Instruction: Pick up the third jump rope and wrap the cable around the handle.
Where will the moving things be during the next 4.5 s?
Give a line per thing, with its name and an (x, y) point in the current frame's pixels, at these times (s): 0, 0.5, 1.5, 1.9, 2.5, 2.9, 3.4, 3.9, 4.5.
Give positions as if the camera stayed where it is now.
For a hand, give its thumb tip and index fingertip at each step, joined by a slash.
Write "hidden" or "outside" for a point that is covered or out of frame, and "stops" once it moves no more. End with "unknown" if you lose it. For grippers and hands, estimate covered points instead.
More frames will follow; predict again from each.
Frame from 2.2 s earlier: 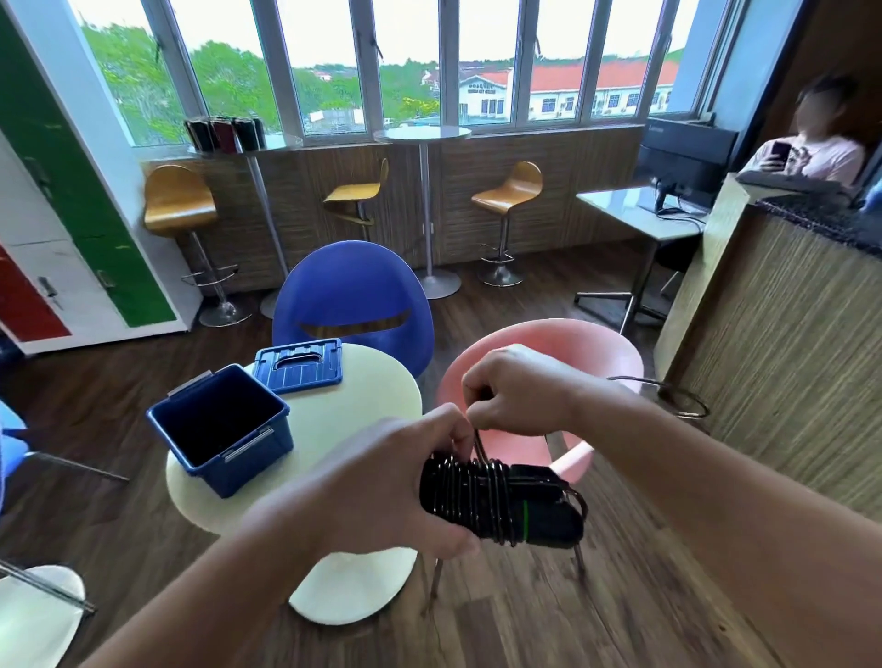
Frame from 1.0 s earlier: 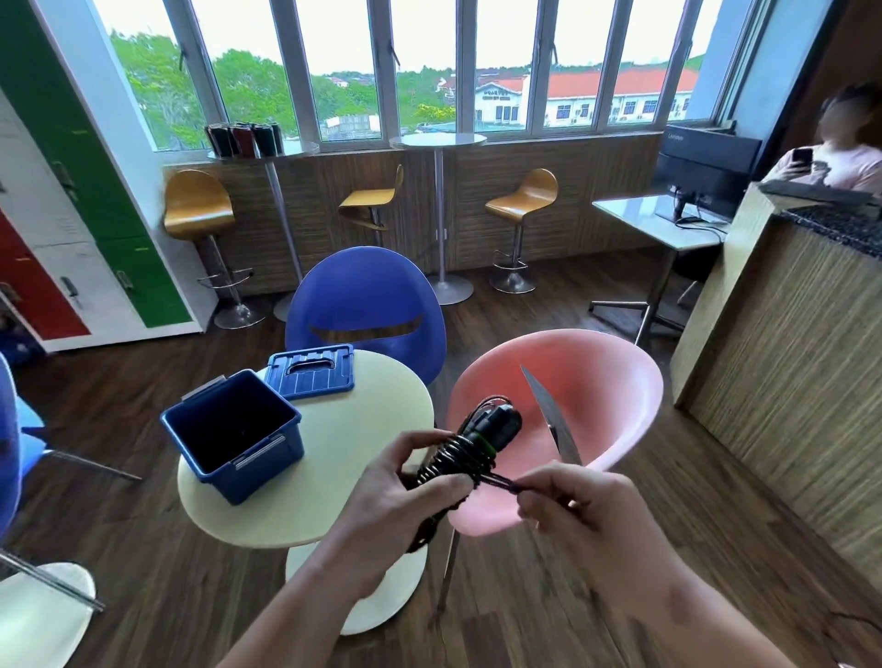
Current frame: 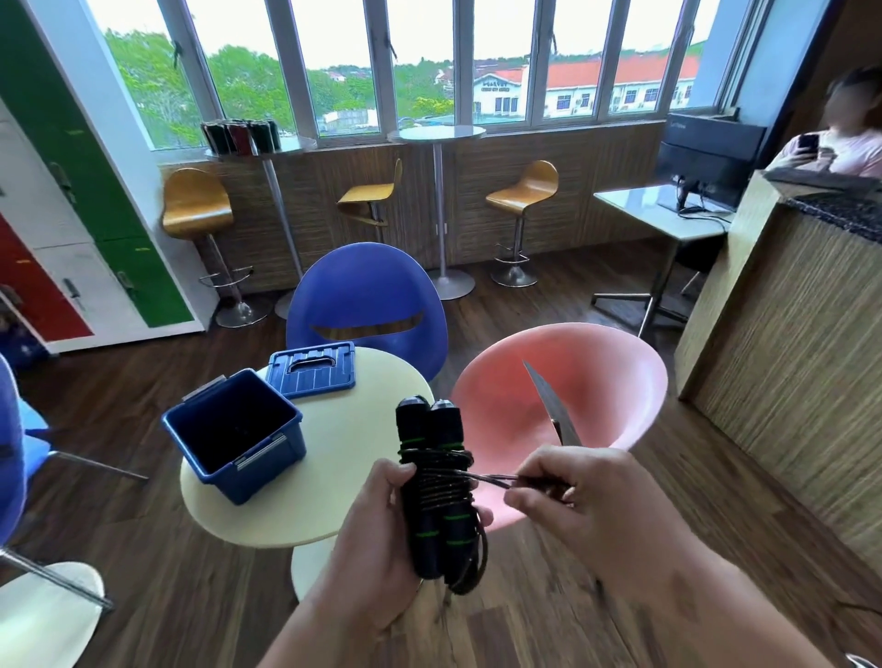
black jump rope with green-striped handles: (437, 490) (455, 524) (427, 539) (450, 531) (428, 519) (403, 492) (402, 494) (388, 492) (411, 502)
left hand: (425, 476)/(473, 479) (466, 496)/(479, 497) (418, 469)/(477, 505) (447, 478)/(484, 486) (419, 472)/(449, 469) (381, 450)/(399, 443) (383, 465)/(391, 424) (368, 460)/(379, 432) (399, 473)/(402, 448)
right hand: (513, 496)/(522, 494) (601, 432)/(604, 451) (515, 437)/(477, 448) (490, 454)/(480, 488) (481, 457)/(469, 467) (500, 485)/(490, 478) (471, 492)/(475, 471) (463, 516)/(467, 503) (464, 500)/(484, 509)

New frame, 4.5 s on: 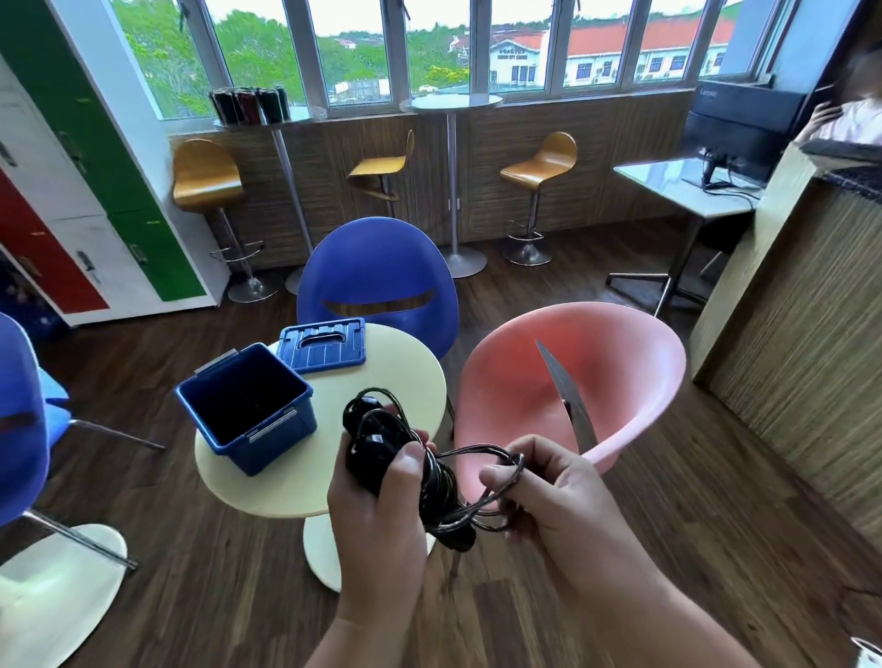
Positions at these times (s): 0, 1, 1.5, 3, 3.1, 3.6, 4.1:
black jump rope with green-striped handles: (425, 479) (384, 452) (401, 474) (377, 477) (383, 481) (382, 488) (378, 481)
left hand: (412, 449)/(415, 424) (413, 448)/(398, 416) (430, 474)/(407, 406) (319, 440)/(347, 430) (324, 445)/(355, 438) (320, 456)/(360, 439) (323, 456)/(375, 438)
right hand: (479, 478)/(499, 488) (476, 474)/(476, 470) (463, 486)/(461, 480) (462, 515)/(486, 509) (455, 505)/(477, 499) (447, 493)/(459, 501) (420, 500)/(418, 521)

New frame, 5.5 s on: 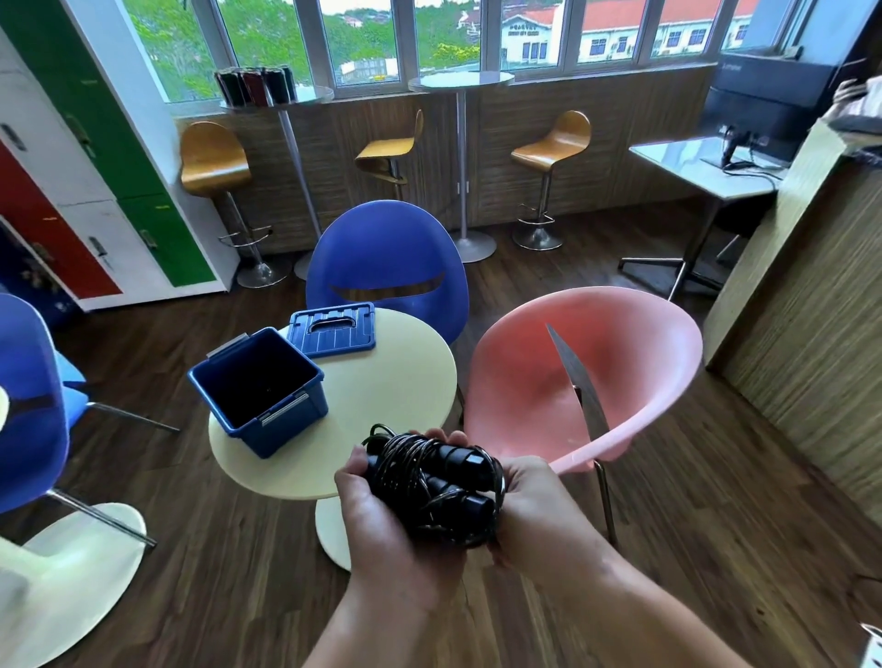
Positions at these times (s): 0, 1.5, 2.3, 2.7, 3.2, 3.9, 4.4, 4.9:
black jump rope with green-striped handles: (430, 485) (461, 508) (463, 525) (478, 538) (487, 549) (474, 549) (475, 546) (470, 539)
left hand: (380, 437)/(431, 434) (434, 419)/(483, 451) (436, 440)/(500, 467) (457, 481)/(504, 488) (467, 510)/(491, 470) (491, 481)/(478, 463) (483, 490)/(502, 464) (454, 438)/(472, 455)
right hand: (439, 489)/(451, 505) (485, 491)/(471, 474) (497, 464)/(507, 466) (500, 481)/(514, 497) (500, 462)/(513, 475) (497, 442)/(481, 436) (503, 450)/(521, 479) (482, 469)/(474, 446)

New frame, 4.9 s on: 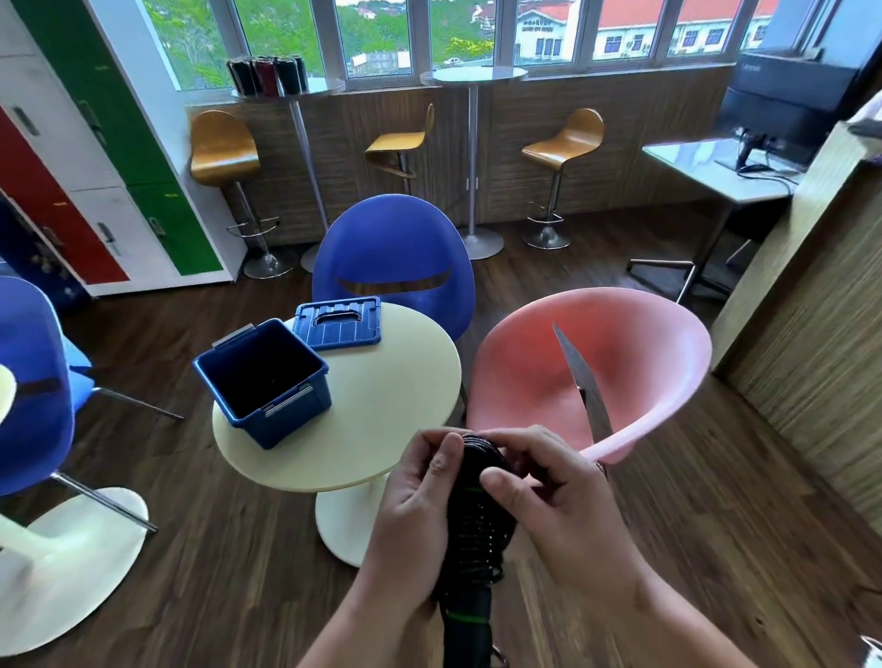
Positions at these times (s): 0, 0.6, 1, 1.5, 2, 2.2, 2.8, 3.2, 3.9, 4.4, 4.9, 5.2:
black jump rope with green-striped handles: (474, 540) (472, 546) (473, 545) (474, 529) (503, 512) (499, 507) (510, 512) (510, 510) (527, 486) (519, 454) (428, 527) (292, 485)
left hand: (460, 437)/(478, 454) (462, 435)/(474, 451) (448, 433)/(461, 452) (468, 430)/(462, 434) (469, 415)/(486, 423) (488, 414)/(495, 416) (497, 422)/(508, 418) (505, 448)/(492, 438) (491, 412)/(502, 386) (457, 438)/(486, 437) (374, 545)/(377, 517) (283, 506)/(285, 492)
right hand: (488, 469)/(481, 445) (494, 430)/(485, 455) (487, 435)/(476, 455) (482, 517)/(490, 496) (543, 479)/(495, 464) (517, 468)/(495, 460) (526, 463)/(505, 459) (529, 461)/(507, 459) (546, 425)/(522, 447) (537, 435)/(511, 420) (430, 511)/(413, 485) (312, 499)/(312, 458)

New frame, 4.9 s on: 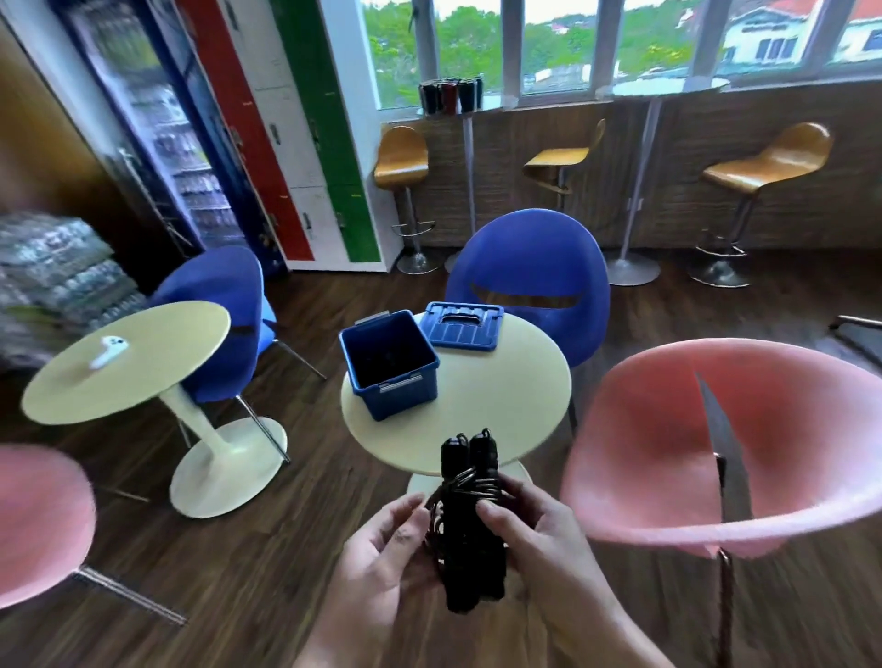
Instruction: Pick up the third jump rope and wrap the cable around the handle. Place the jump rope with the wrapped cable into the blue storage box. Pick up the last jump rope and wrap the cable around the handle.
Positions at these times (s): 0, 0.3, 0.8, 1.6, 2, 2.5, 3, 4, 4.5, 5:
black jump rope with green-striped handles: (469, 521) (409, 471) (370, 408) (391, 342) (392, 364) (400, 375) (398, 374) (387, 379) (387, 379) hidden
left hand: (426, 523)/(437, 502) (367, 466)/(372, 455) (334, 405)/(341, 400) (369, 342)/(375, 336) (370, 351)/(377, 341) (383, 363)/(391, 356) (395, 347)/(396, 343) (469, 333)/(469, 335) (325, 315)/(326, 317) (260, 289)/(261, 290)
right hand: (485, 514)/(475, 485) (389, 467)/(398, 434) (341, 397)/(352, 372) (385, 333)/(387, 325) (398, 351)/(399, 353) (415, 361)/(408, 364) (413, 347)/(411, 352) (501, 345)/(508, 340) (336, 320)/(347, 310) (283, 296)/(289, 289)

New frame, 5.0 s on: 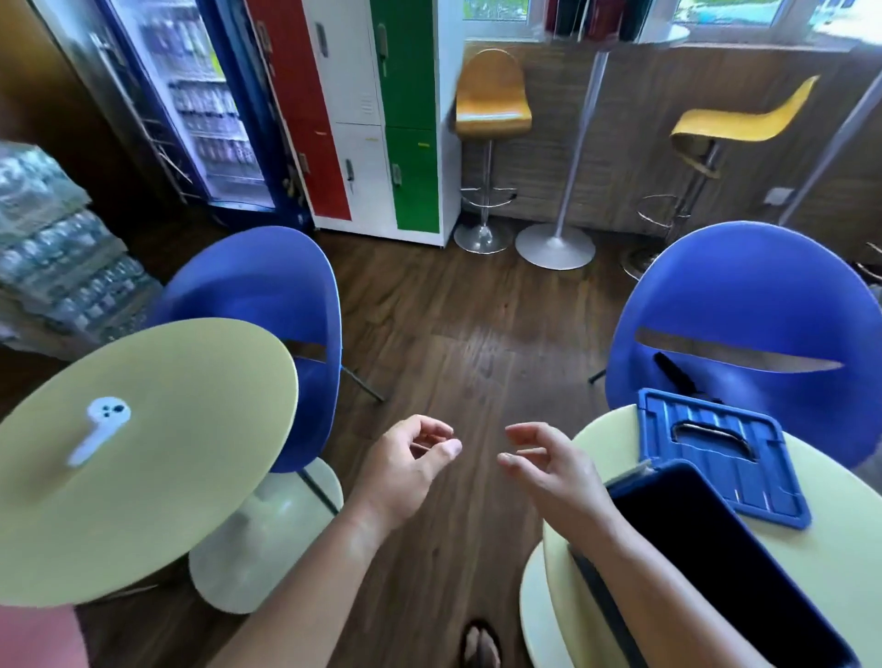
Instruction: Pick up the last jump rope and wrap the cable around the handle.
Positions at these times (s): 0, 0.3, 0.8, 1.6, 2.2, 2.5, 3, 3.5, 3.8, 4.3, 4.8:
black jump rope with green-striped handles: (681, 377) (681, 377) (681, 377) (681, 377) (681, 377) (707, 381) (685, 402) (742, 357) (744, 322) (704, 280) (643, 269)
left hand: (454, 442)/(452, 439) (455, 348)/(452, 345) (540, 264)/(539, 267) (685, 275)/(685, 274) (724, 327)/(719, 330) (705, 353)/(703, 360) (673, 373)/(677, 371) (731, 336)/(731, 332) (768, 298)/(749, 305) (722, 262)/(726, 271) (681, 250)/(716, 255)
right hand: (499, 458)/(504, 434) (487, 362)/(491, 351) (570, 292)/(575, 289) (703, 306)/(716, 307) (740, 352)/(750, 360) (735, 383)/(743, 388) (719, 412)/(724, 415) (758, 360)/(764, 367) (763, 309)/(747, 320) (723, 246)/(721, 262) (666, 225)/(674, 244)

